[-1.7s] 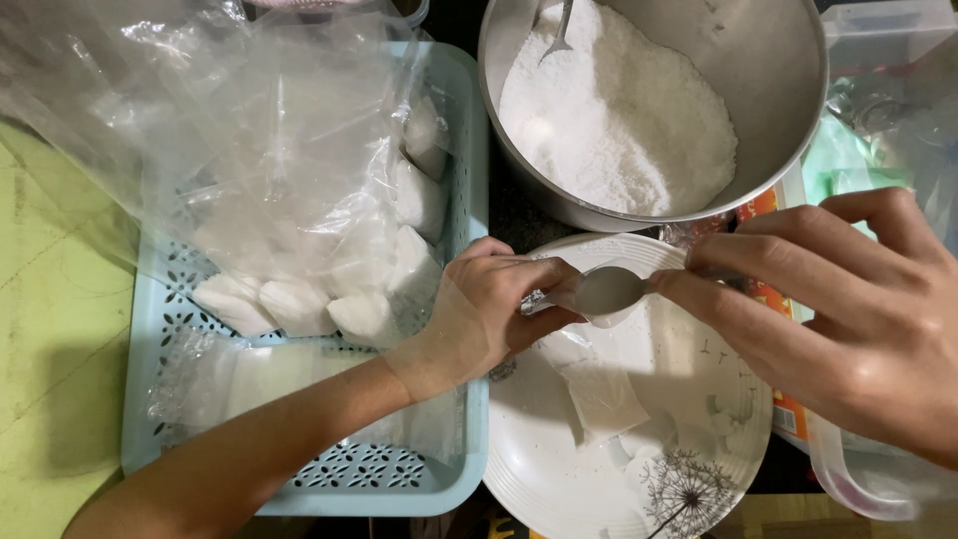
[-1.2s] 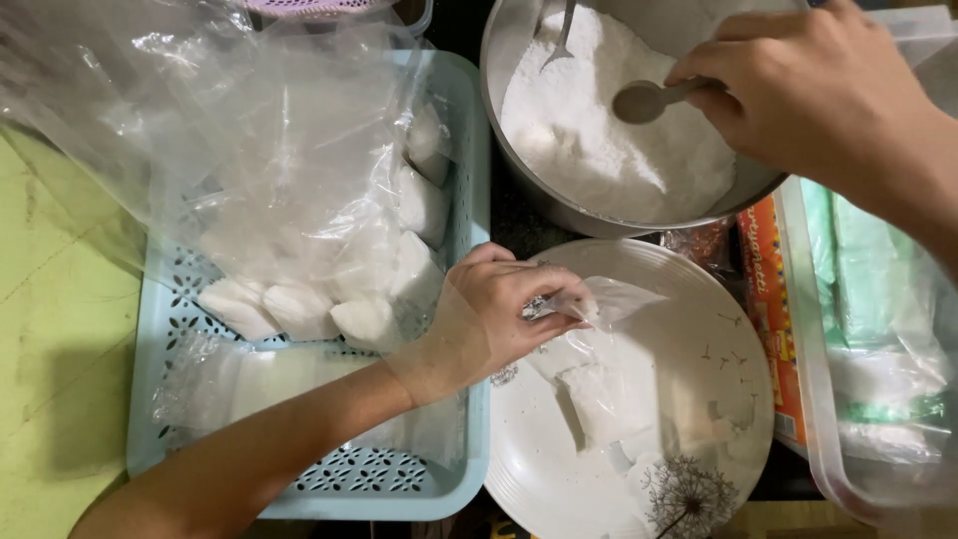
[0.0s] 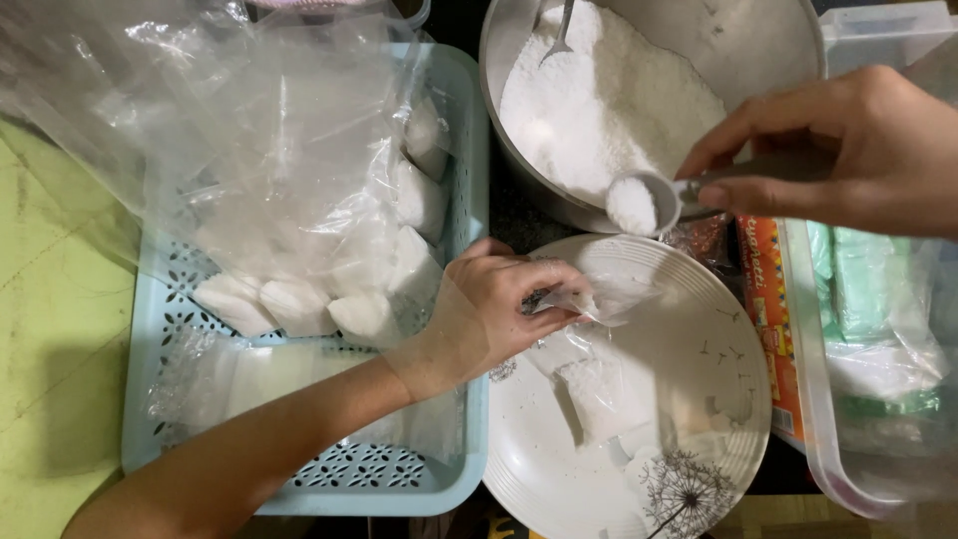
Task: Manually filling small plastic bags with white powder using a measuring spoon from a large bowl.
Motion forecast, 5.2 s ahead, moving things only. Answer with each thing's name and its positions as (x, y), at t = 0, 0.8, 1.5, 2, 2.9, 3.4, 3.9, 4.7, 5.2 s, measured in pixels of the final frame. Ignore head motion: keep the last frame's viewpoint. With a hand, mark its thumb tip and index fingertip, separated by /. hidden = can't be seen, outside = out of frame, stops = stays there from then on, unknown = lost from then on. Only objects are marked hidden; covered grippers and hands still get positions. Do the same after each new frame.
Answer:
white plastic measuring spoon: (671, 199) (640, 280) (631, 268) (694, 306) (680, 277) (740, 206) (731, 242) (604, 236) (394, 116)
small clear bag with white powder: (590, 367) (601, 375) (598, 370) (603, 355) (595, 280) (603, 283) (599, 282) (545, 247) (424, 169)
left hand: (586, 317)/(582, 289) (593, 319)/(576, 288) (593, 321)/(561, 300) (595, 318)/(579, 307) (598, 311)/(596, 307) (594, 340)/(572, 287) (604, 335)/(553, 314) (429, 167)/(434, 155) (394, 200)/(399, 150)
right hand: (711, 209)/(688, 184) (693, 270)/(683, 267) (633, 303)/(627, 253) (640, 332)/(633, 256) (644, 293)/(622, 270) (666, 247)/(645, 259) (664, 273)/(645, 249) (598, 263)/(590, 255) (427, 142)/(448, 147)

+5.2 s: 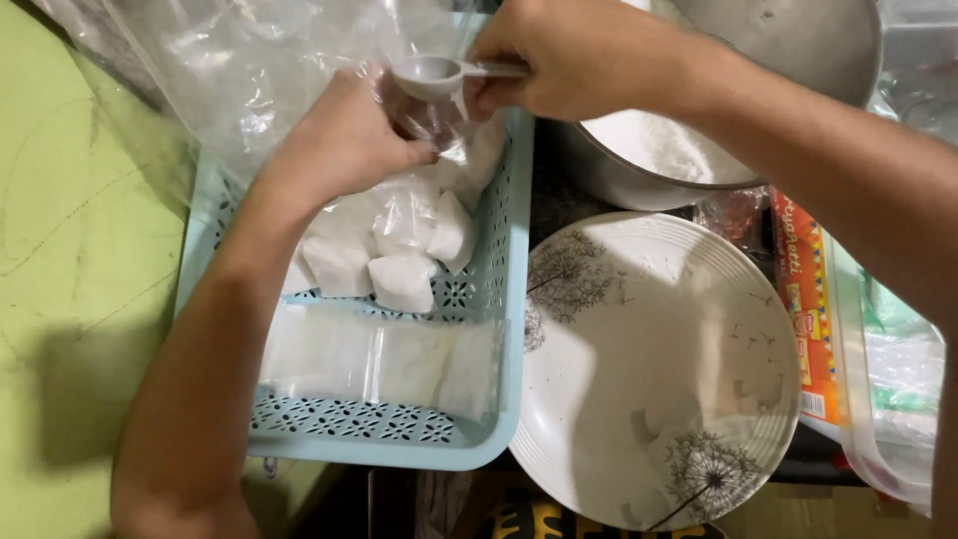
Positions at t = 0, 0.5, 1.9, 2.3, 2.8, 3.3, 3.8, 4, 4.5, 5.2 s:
white plastic measuring spoon: (452, 73) hidden (461, 402) (461, 395) (653, 356) (689, 338) (653, 291) (681, 246) (675, 257) (724, 247)
small clear bag with white powder: (467, 138) (481, 133) (482, 118) stops
small empty clear plastic bag: hidden hidden (364, 363) (364, 361) (424, 344) (558, 229) (664, 332) (649, 338) (635, 354) (631, 356)
left hand: (445, 157)/(452, 110) (487, 134)/(473, 161) (438, 261)/(463, 251) (428, 368)/(465, 314) (512, 308)/(514, 315) (497, 215)/(495, 226) (582, 302)/(573, 289) (631, 300)/(599, 254) (618, 299)/(598, 261) (624, 274)/(636, 213)

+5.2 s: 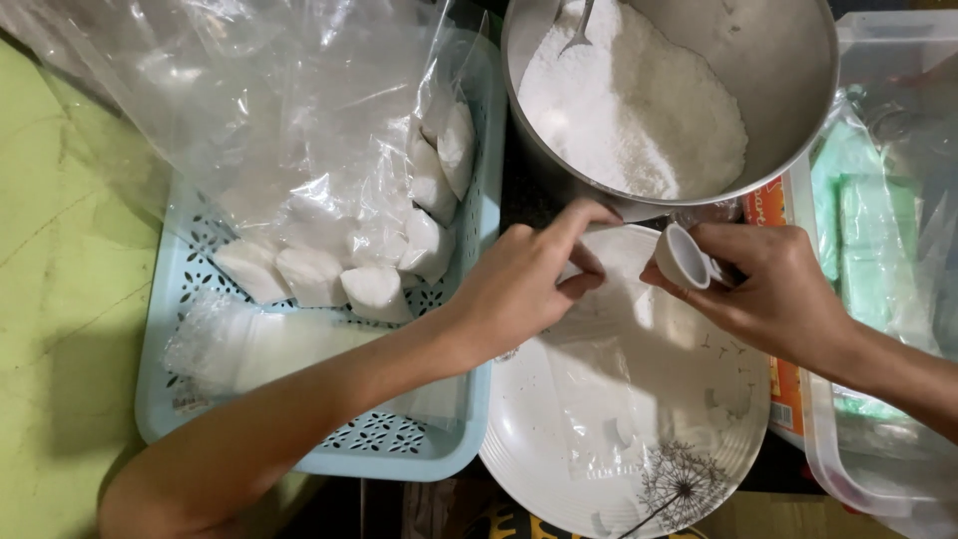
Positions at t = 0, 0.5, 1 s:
white plastic measuring spoon: (692, 259) (690, 319) (698, 327)
left hand: (594, 285)/(605, 225) (599, 288)/(607, 259) (610, 294)/(595, 280)
right hand: (651, 284)/(658, 261) (653, 303)/(657, 267) (668, 320)/(657, 282)

